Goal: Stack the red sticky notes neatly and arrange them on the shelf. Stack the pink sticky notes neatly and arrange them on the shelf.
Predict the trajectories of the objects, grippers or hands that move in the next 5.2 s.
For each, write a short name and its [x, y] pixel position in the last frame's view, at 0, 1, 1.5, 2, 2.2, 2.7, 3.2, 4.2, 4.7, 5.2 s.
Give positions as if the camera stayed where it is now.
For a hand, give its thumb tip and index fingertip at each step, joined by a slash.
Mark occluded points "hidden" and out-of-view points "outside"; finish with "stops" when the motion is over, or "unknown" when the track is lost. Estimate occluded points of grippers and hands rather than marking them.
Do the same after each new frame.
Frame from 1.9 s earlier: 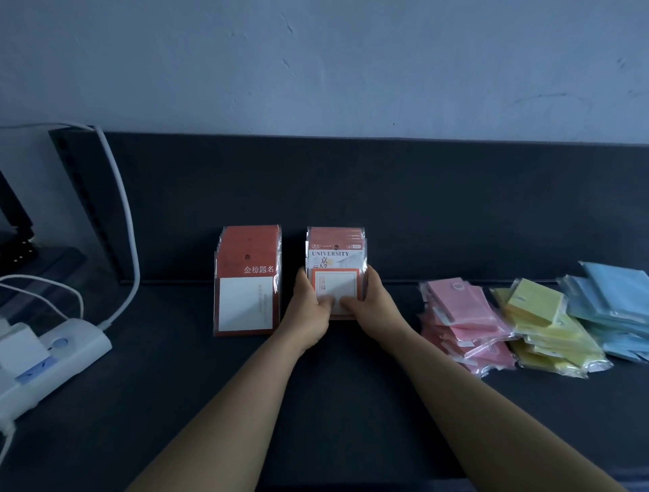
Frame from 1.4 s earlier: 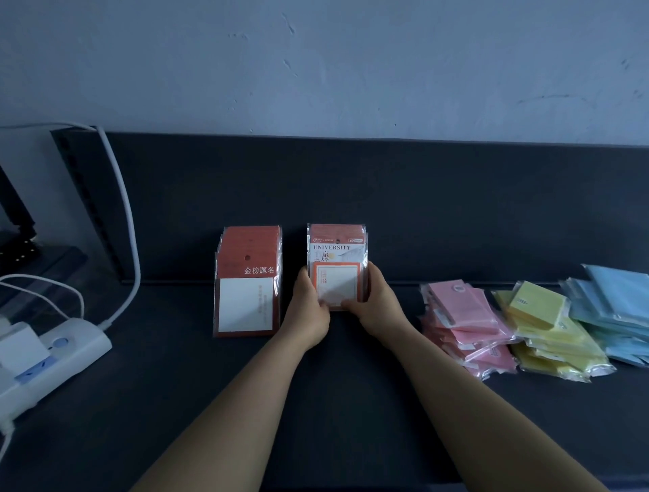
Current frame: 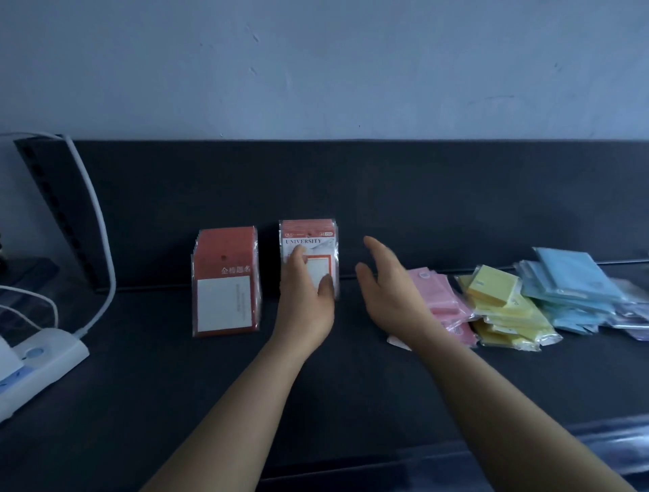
large pink sticky note pack: hidden hidden [385, 342] [369, 349] [359, 363] [313, 303] [322, 300] [333, 310] [364, 310] [360, 340]
large pink sticky note pack: hidden hidden hidden hidden hidden [448, 316] [448, 316] [437, 326] [409, 297] [393, 305]
square pink sticky note pack: hidden hidden [488, 394] [395, 432] [350, 450] stops
small pink sticky note pack: hidden hidden [492, 326] [493, 362] [495, 389] [452, 431] stops
small pink sticky note pack: [429, 288] [390, 310] [346, 349] [342, 383] [243, 399] stops
left hand: [326, 273]/[308, 244] [406, 312]/[393, 307] [354, 353]/[347, 334] [377, 351]/[350, 307] [362, 366]/[337, 336] [300, 290]/[287, 284] [303, 285]/[291, 283] [307, 299]/[299, 286] [355, 309]/[343, 301] [344, 289]/[350, 288]
right hand: [364, 263]/[368, 236] [444, 303]/[431, 298] [425, 324]/[416, 303] [437, 354]/[421, 328] [454, 374]/[429, 359] [408, 347]/[399, 316] [409, 348]/[392, 333] [445, 331]/[450, 346] [409, 318]/[398, 317] [407, 319]/[398, 318]

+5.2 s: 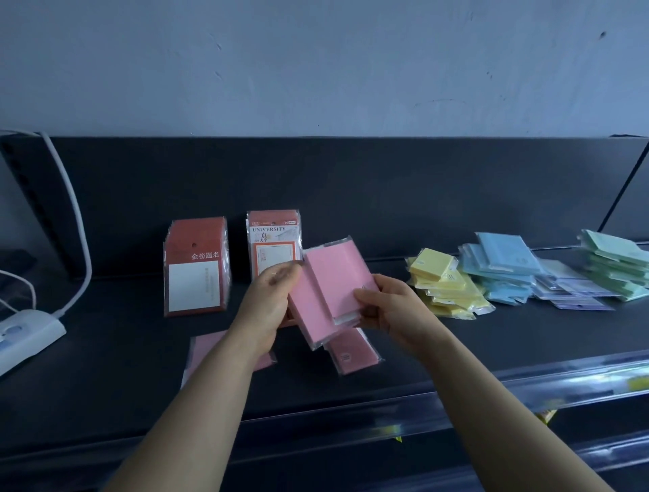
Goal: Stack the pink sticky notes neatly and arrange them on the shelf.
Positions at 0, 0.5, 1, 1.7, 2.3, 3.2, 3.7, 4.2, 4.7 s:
large pink sticky note pack: [313, 309] [300, 275] [337, 281] [296, 287] [300, 288] [289, 299] [291, 290] [335, 294] [374, 269]
large pink sticky note pack: [342, 278] [353, 270] [337, 280] hidden hidden hidden hidden hidden hidden
large pink sticky note pack: hidden hidden hidden [367, 294] [352, 287] [289, 299] [291, 290] hidden hidden
large pink sticky note pack: hidden hidden hidden hidden hidden [368, 308] [371, 266] [335, 294] hidden
left hand: [299, 265]/[305, 265] [289, 285]/[286, 263] [319, 280]/[322, 270] [279, 285]/[282, 271] [282, 280]/[289, 268] [272, 294]/[271, 283] [274, 287]/[272, 271] [315, 287]/[316, 277] [306, 292]/[305, 287]
right hand: [356, 291]/[349, 291] [359, 291]/[368, 272] [325, 281]/[351, 288] [369, 309]/[378, 313] [367, 288]/[367, 272] [361, 320]/[387, 284] [388, 265]/[394, 251] [342, 301]/[352, 285] [378, 278]/[381, 269]

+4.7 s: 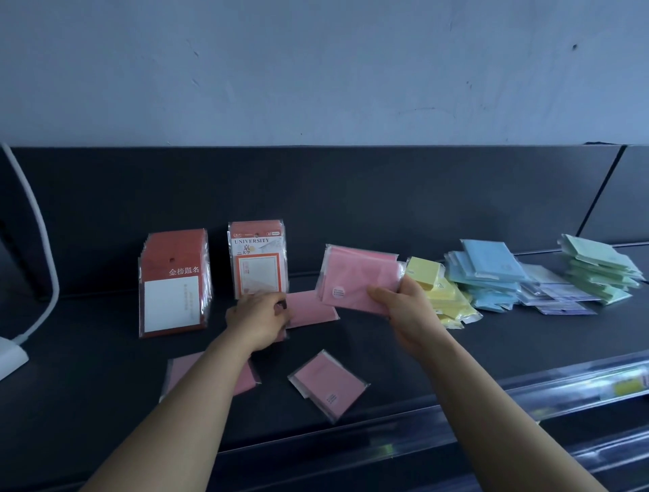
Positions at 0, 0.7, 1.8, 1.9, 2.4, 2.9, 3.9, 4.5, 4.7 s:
large pink sticky note pack: [360, 280] [341, 278] [332, 273] [334, 270] [332, 264] [332, 261] stops
small pink sticky note pack: [276, 330] [274, 352] stops
left hand: [291, 305]/[290, 300] [296, 305]/[295, 299] [314, 273]/[306, 258] [314, 270]/[308, 268] [308, 271]/[308, 264] [311, 272]/[301, 258] [316, 273]/[304, 264] [313, 278]/[297, 260] [314, 310]/[297, 277]
right hand: [365, 290]/[367, 280] [352, 286]/[349, 274] [356, 280]/[347, 266] [358, 278]/[349, 268] [359, 272]/[348, 258] [360, 273]/[348, 252] [351, 277]/[351, 260] [339, 282]/[361, 259] [340, 289]/[364, 261]

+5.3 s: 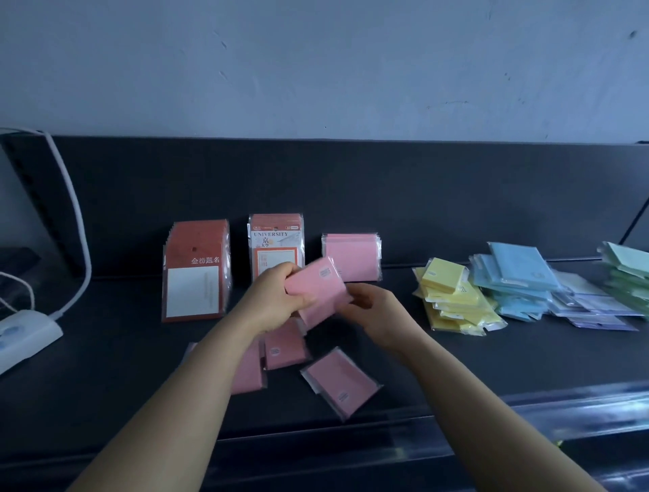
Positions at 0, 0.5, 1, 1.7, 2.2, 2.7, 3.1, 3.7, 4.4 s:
square pink sticky note pack: [318, 291] [295, 288] [296, 299] [317, 286] [338, 314] [354, 309] [358, 284] [360, 270] [357, 267]
square pink sticky note pack: [249, 370] [249, 370] [249, 370] [236, 298] [296, 300] [332, 302] hidden hidden hidden
small pink sticky note pack: [197, 374] [200, 377] [197, 372] [210, 364] stops
left hand: [316, 295]/[308, 279] [232, 371]/[223, 326] [219, 359]/[203, 328] [230, 287]/[225, 280] [281, 280]/[304, 270] [343, 298]/[333, 274] [342, 268]/[343, 268] [341, 278]/[330, 262] [344, 274]/[330, 259]
right hand: [337, 307]/[333, 292] [311, 303]/[314, 284] [311, 312]/[316, 290] [332, 298]/[335, 292] [346, 292]/[347, 283] [350, 287]/[357, 275] [371, 286]/[361, 279] [376, 280]/[372, 263] [365, 284]/[374, 264]

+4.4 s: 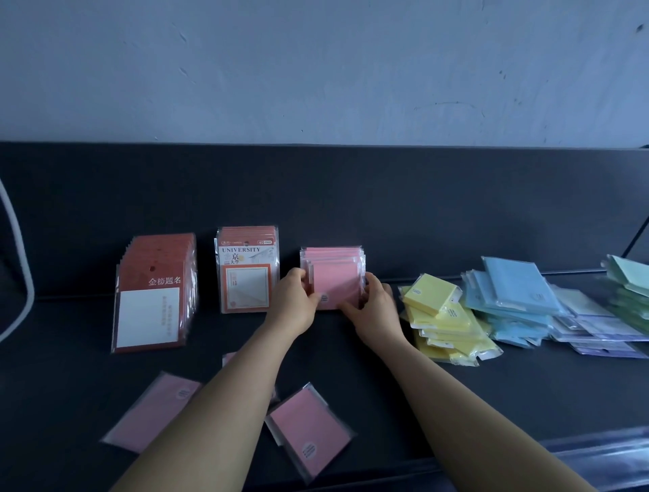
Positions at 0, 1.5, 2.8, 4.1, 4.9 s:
small pink sticky note pack: [309, 431] [271, 380] [311, 379] [354, 323] [335, 332]
small pink sticky note pack: [152, 412] [147, 405] [275, 368] [302, 327] [313, 353]
small pink sticky note pack: [243, 373] [138, 433] [275, 402] hidden hidden
left hand: [322, 293]/[307, 275] [161, 378]/[161, 382] [275, 358]/[282, 316] [291, 339]/[293, 304] [298, 344]/[290, 297]
right hand: [345, 304]/[355, 280] [268, 372]/[274, 351] [295, 370]/[311, 338] [361, 318]/[351, 322] [335, 336]/[321, 320]

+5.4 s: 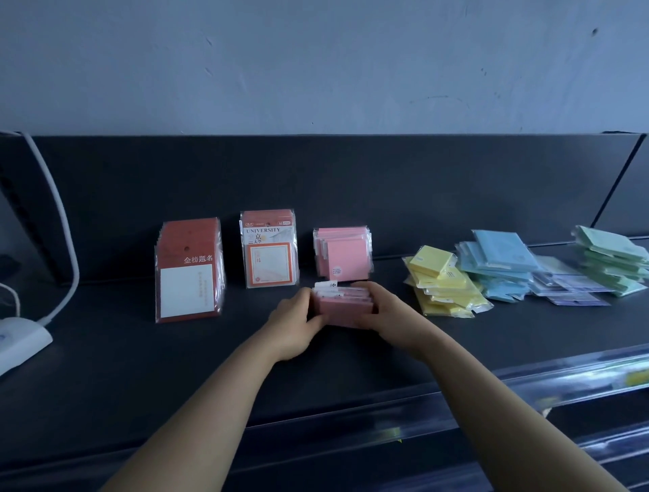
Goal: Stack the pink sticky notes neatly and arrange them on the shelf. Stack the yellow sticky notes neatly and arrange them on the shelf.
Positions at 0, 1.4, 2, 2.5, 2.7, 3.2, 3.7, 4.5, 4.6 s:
small pink sticky note pack: [343, 304] [354, 271] hidden hidden hidden hidden hidden hidden hidden
small pink sticky note pack: [343, 308] [355, 275] [346, 276] [346, 276] [346, 276] [346, 276] [346, 276] hidden hidden
bunch of small yellow sticky note packs: [431, 261] [431, 261] [431, 261] [428, 263] [432, 266] [400, 280] [376, 315] [370, 332] [370, 332]
large yellow sticky note pack: hidden hidden hidden [450, 283] [450, 283] [436, 282] [430, 287] [375, 281] [379, 285]
large yellow sticky note pack: hidden hidden hidden hidden hidden hidden [471, 283] [457, 284] [447, 286]
left hand: [329, 316]/[320, 298] [344, 279]/[328, 270] [416, 252]/[393, 239] [440, 268]/[421, 274] [440, 272]/[426, 276] [410, 287]/[403, 281] [376, 306]/[354, 294] [366, 266]/[365, 270] [369, 269]/[366, 274]
right hand: [356, 321]/[348, 289] [354, 289]/[374, 258] [476, 270]/[462, 260] [483, 278]/[465, 279] [489, 269]/[471, 265] [469, 286]/[470, 297] [464, 290]/[453, 284] [455, 299]/[441, 286] [461, 298]/[454, 295]

